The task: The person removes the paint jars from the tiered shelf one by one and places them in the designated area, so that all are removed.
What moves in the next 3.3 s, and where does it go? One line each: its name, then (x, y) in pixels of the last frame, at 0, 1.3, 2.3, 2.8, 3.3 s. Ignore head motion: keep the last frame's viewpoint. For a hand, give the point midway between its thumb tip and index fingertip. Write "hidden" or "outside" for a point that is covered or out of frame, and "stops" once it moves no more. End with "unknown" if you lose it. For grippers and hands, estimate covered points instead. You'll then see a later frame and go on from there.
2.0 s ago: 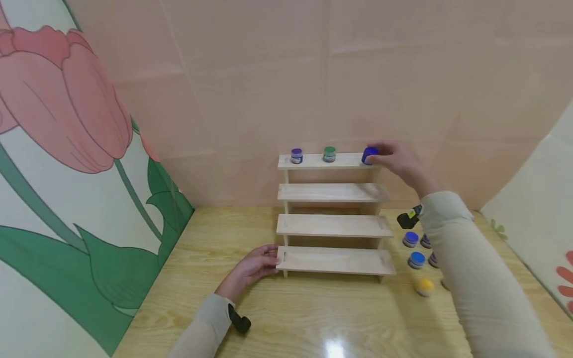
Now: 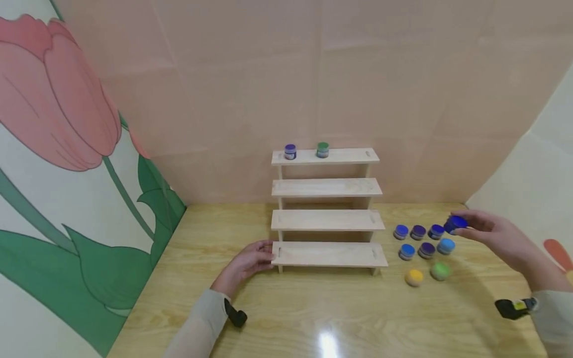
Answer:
dark blue paint jar: (456, 224) (459, 263) (456, 264) (456, 264) hidden
right hand: (466, 222) (469, 261) (434, 191) (392, 160) (362, 144)

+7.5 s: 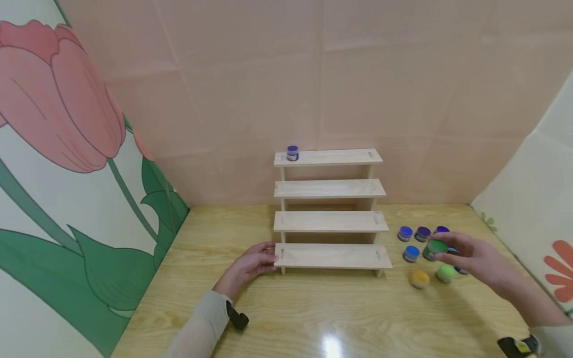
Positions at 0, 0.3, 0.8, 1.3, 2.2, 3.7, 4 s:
dark green paint jar: (435, 250) (439, 268) (435, 291) (432, 303) (428, 304) (428, 304) hidden
right hand: (445, 247) (449, 266) (446, 286) (440, 299) (432, 265) (330, 158) (318, 149)

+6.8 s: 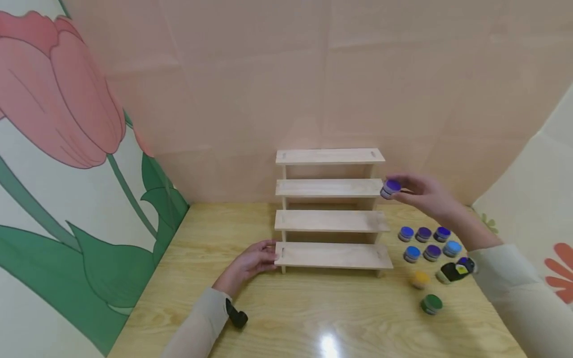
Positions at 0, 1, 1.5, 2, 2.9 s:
purple paint jar: (390, 189) (450, 242) (460, 263) (461, 277) (461, 292)
right hand: (399, 186) (462, 239) (471, 259) (474, 275) (473, 288)

